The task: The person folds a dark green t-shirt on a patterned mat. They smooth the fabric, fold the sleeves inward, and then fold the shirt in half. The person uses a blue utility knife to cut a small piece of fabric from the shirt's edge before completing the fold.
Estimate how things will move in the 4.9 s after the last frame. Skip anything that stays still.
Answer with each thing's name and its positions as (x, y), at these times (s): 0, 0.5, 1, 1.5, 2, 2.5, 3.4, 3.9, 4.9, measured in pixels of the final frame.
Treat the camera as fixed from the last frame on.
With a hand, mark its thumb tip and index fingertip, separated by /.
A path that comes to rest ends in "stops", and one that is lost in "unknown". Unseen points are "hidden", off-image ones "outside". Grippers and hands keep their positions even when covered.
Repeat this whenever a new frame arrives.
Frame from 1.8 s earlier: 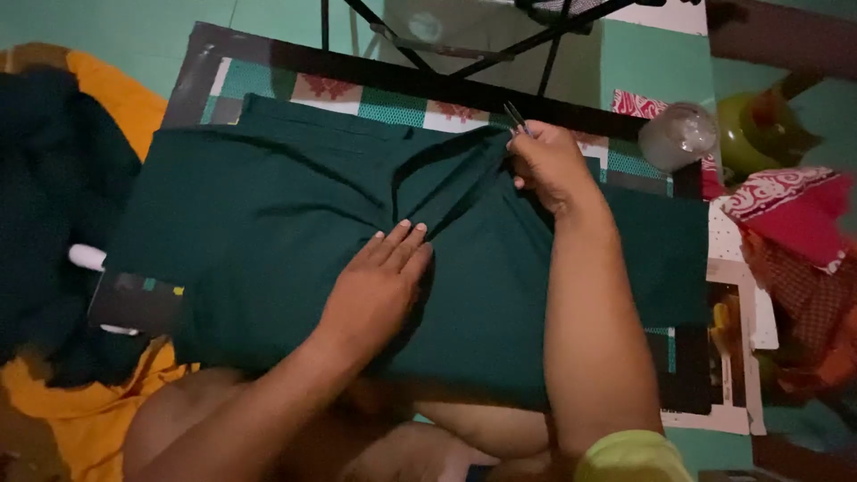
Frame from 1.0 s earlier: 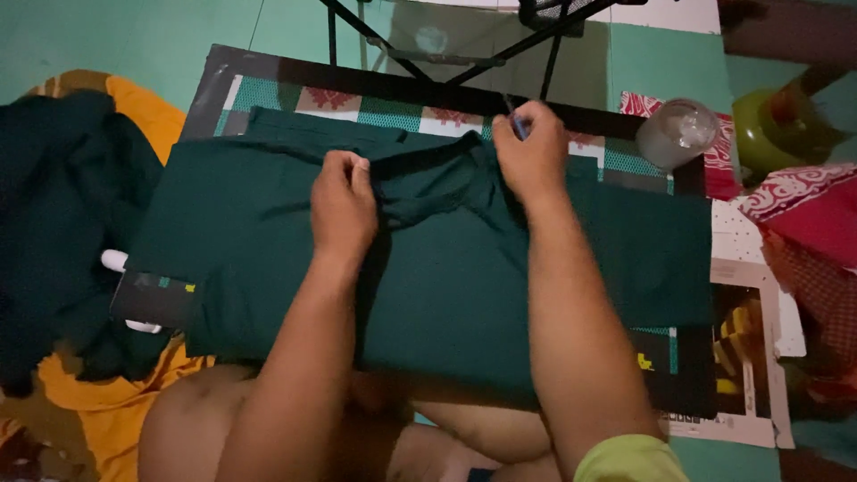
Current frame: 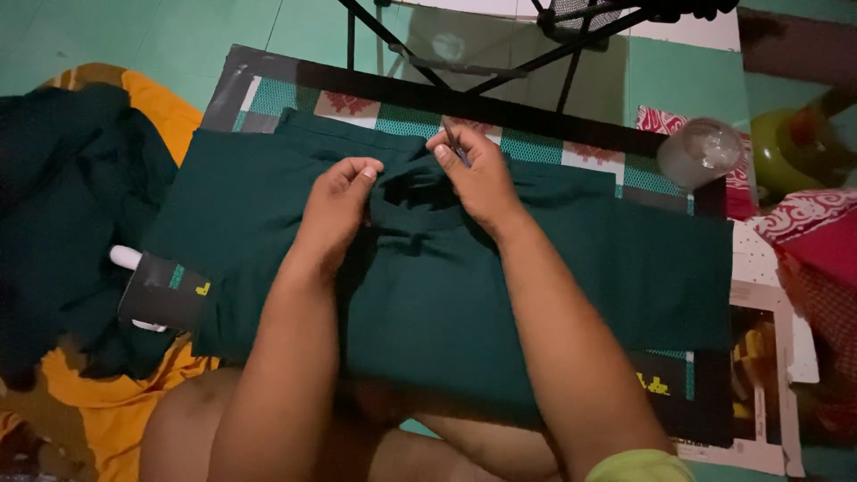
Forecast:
dark green t-shirt: (423, 278) (423, 281) (426, 278) (426, 278) (425, 279) (426, 279) (425, 280) (423, 277) (435, 264)
blue thread snips: (455, 142) (455, 145) (453, 145) (465, 149) (446, 164) (455, 145) (462, 173) (579, 150) (580, 182)
left hand: (373, 168)/(385, 165) (406, 179)/(404, 170) (380, 163)/(397, 167) (382, 163)/(396, 170) (385, 165)/(399, 171) (382, 165)/(395, 165) (380, 193)/(392, 170) (388, 208)/(402, 193) (433, 196)/(398, 210)
right hand: (438, 142)/(428, 139) (436, 145)/(426, 142) (433, 145)/(426, 138) (436, 142)/(437, 140) (418, 156)/(418, 158) (437, 142)/(431, 153) (442, 181)/(440, 173) (563, 151)/(574, 144) (508, 230)/(514, 223)

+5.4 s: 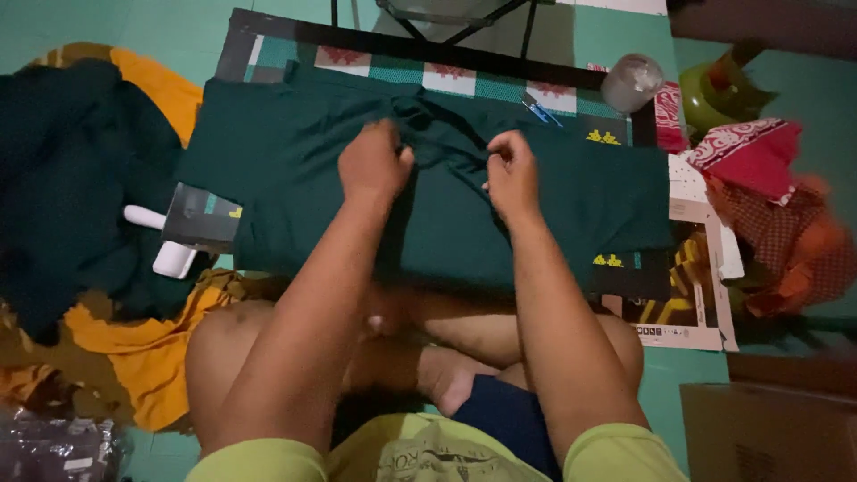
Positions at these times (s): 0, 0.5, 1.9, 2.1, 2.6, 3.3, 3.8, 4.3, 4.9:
dark green t-shirt: (431, 187) (428, 190) (435, 192) (440, 191) (438, 196) (445, 203) (399, 188) (396, 196) (400, 185)
left hand: (410, 152)/(395, 151) (393, 168)/(401, 154) (397, 167)/(396, 117) (401, 145)/(383, 97) (391, 159)/(362, 114) (384, 152)/(359, 118) (474, 202)/(471, 193) (481, 209)/(476, 209) (479, 191)/(477, 199)
right hand: (497, 159)/(492, 147) (496, 172)/(495, 169) (514, 191)/(502, 165) (517, 165)/(520, 126) (529, 130)/(541, 134) (688, 191)/(695, 207) (493, 220)/(498, 202) (495, 214)/(501, 215) (491, 213)/(499, 199)

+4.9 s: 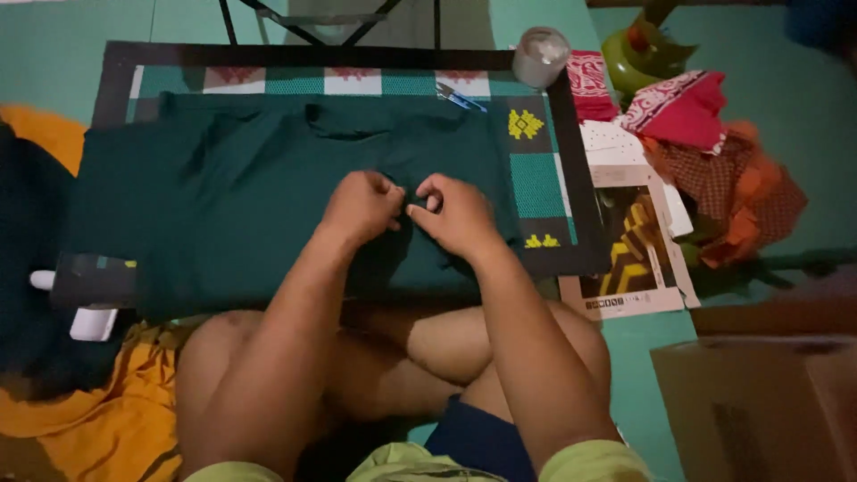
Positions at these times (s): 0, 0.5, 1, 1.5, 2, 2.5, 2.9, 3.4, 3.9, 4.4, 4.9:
left hand: (398, 192)/(400, 201) (441, 187)/(429, 183) (437, 192)/(438, 189) (435, 191)/(435, 177) (427, 182)/(437, 171) (429, 182)/(441, 171) (431, 181)/(435, 173) (430, 186)/(428, 178) (438, 195)/(438, 187) (435, 197)/(438, 187) (435, 189)/(437, 185)
right hand: (413, 213)/(420, 196) (445, 196)/(437, 197) (447, 187)/(449, 177) (441, 180)/(441, 174) (438, 182)/(443, 167) (463, 165)/(457, 170) (571, 150)/(584, 122) (432, 194)/(432, 184) (472, 133)/(468, 121) (494, 72)/(490, 73) (426, 193)/(440, 178)

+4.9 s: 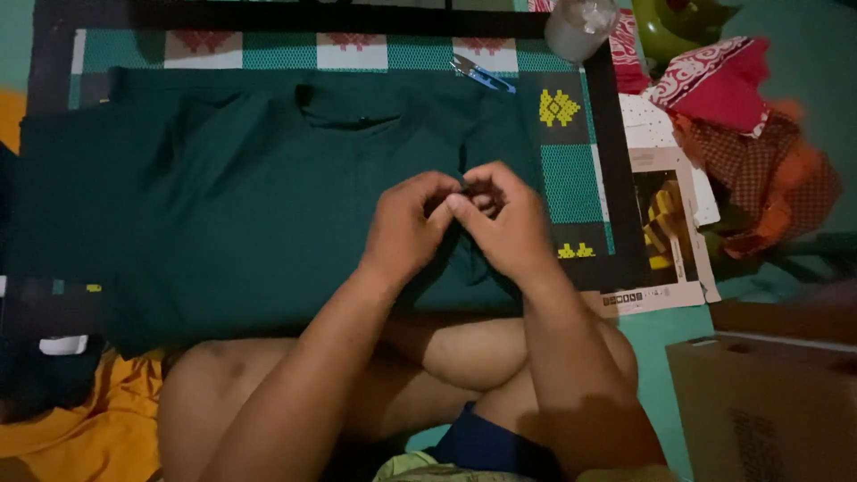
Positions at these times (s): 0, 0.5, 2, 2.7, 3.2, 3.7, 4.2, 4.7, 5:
dark green t-shirt: (308, 201) (310, 202) (324, 210) (325, 203) (311, 198) stops
left hand: (459, 197)/(460, 191) (439, 180)/(442, 176) (350, 142)/(341, 142) (342, 98)/(333, 104) (440, 194)/(437, 185) (419, 174)/(426, 180) (423, 175)/(431, 184) (427, 186)/(432, 164) (439, 196)/(431, 163)
right hand: (447, 199)/(462, 180) (476, 181)/(474, 182) (460, 188)/(458, 193) (477, 178)/(472, 181) (479, 179)/(477, 181) (506, 155)/(502, 148) (524, 153)/(518, 143) (532, 150)/(524, 136) (541, 150)/(533, 131)

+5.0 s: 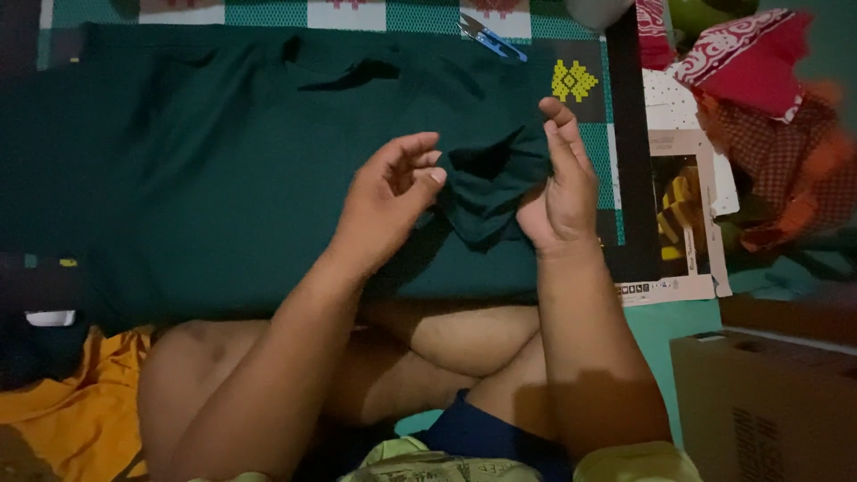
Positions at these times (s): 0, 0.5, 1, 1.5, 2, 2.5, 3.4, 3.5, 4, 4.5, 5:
dark green t-shirt: (300, 171) (309, 173) (306, 174) (309, 172) (310, 171) (310, 173) (309, 174) (308, 173) (309, 180) (316, 181) (317, 184)
left hand: (438, 177)/(431, 139) (481, 224)/(463, 256) (480, 217)/(482, 205) (481, 218)/(476, 200) (454, 182)/(449, 194) (443, 180)/(445, 190) (499, 221)/(482, 239) (503, 230)/(485, 245) (528, 192)/(510, 171) (510, 161)/(499, 160) (486, 161)/(467, 166)
right hand: (555, 129)/(547, 107) (582, 127)/(580, 94) (580, 127)/(589, 111) (499, 192)/(509, 206) (517, 184)/(513, 169) (527, 176)/(521, 163) (558, 156)/(581, 174) (563, 159)/(589, 189) (573, 168)/(578, 168) (614, 155)/(621, 162) (625, 170)/(633, 177)

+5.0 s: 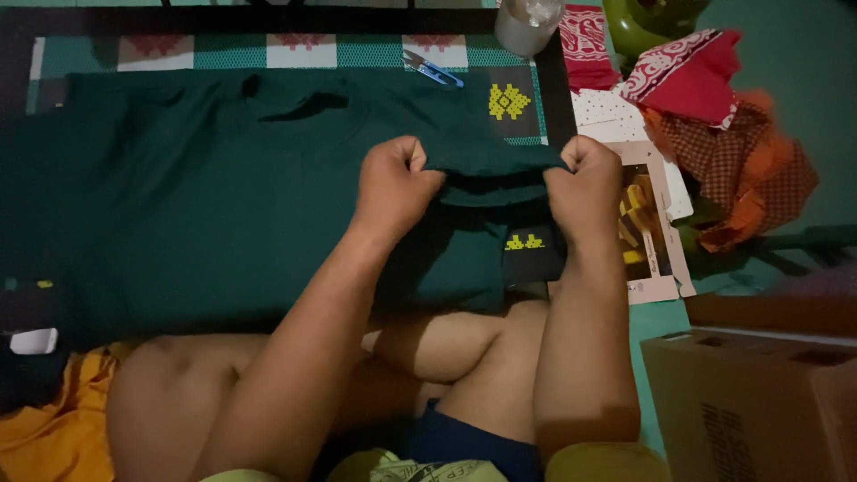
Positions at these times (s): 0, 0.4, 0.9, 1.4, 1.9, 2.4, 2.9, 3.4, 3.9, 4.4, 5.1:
dark green t-shirt: (273, 201) (280, 201) (283, 201) (289, 201) (288, 201) (285, 201) (299, 201) (310, 204) (331, 193) (350, 205) (341, 193)
left hand: (431, 175)/(413, 180) (473, 210)/(446, 200) (410, 175)/(402, 150) (519, 174)/(521, 108) (477, 194)/(459, 148) (481, 196)/(458, 150) (479, 199)/(475, 165) (235, 222)/(196, 173) (234, 226)/(195, 172) (12, 232)/outside (166, 145)/(155, 141)
right hand: (555, 175)/(560, 181) (550, 169)/(556, 166) (553, 176)/(553, 150) (610, 142)/(631, 115) (568, 158)/(565, 155) (568, 143)/(580, 138) (466, 168)/(464, 138) (501, 173)/(522, 143) (547, 166)/(556, 161) (225, 204)/(221, 180) (215, 127)/(218, 126)

